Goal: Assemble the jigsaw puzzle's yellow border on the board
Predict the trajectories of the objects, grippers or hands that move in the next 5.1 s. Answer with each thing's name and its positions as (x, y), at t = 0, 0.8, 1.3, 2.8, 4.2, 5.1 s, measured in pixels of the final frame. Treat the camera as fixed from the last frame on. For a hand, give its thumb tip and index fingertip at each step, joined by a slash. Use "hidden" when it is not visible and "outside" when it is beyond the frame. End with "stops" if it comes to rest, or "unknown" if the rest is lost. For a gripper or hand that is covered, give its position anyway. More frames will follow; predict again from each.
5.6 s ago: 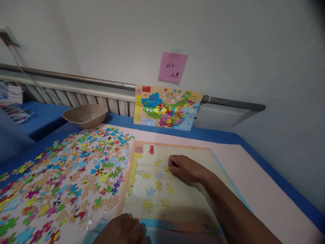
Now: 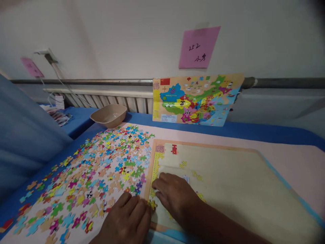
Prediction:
left hand: (149, 215)/(151, 211) (150, 211)/(152, 207) (153, 219)/(158, 219) (149, 217)/(156, 217) (162, 236)/(156, 213) (150, 206)/(156, 209)

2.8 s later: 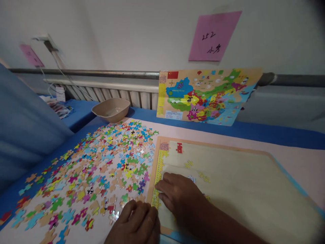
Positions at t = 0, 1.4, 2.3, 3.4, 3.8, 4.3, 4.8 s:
left hand: (154, 220)/(160, 219) (169, 243)/(161, 215) (154, 207)/(160, 210) (152, 205)/(157, 215) (152, 201)/(158, 208) (152, 199)/(157, 207) (157, 205)/(160, 210)

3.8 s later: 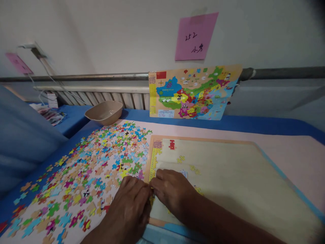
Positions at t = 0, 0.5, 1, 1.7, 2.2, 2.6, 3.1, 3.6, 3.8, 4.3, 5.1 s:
left hand: (145, 197)/(152, 203) (146, 195)/(150, 202) (150, 200)/(153, 204) (153, 212)/(152, 210) (151, 211)/(149, 211) (149, 210)/(149, 209) (151, 207)/(153, 206) (151, 206)/(153, 202) (151, 206)/(153, 203) (149, 204)/(151, 206) (147, 209)/(149, 211)

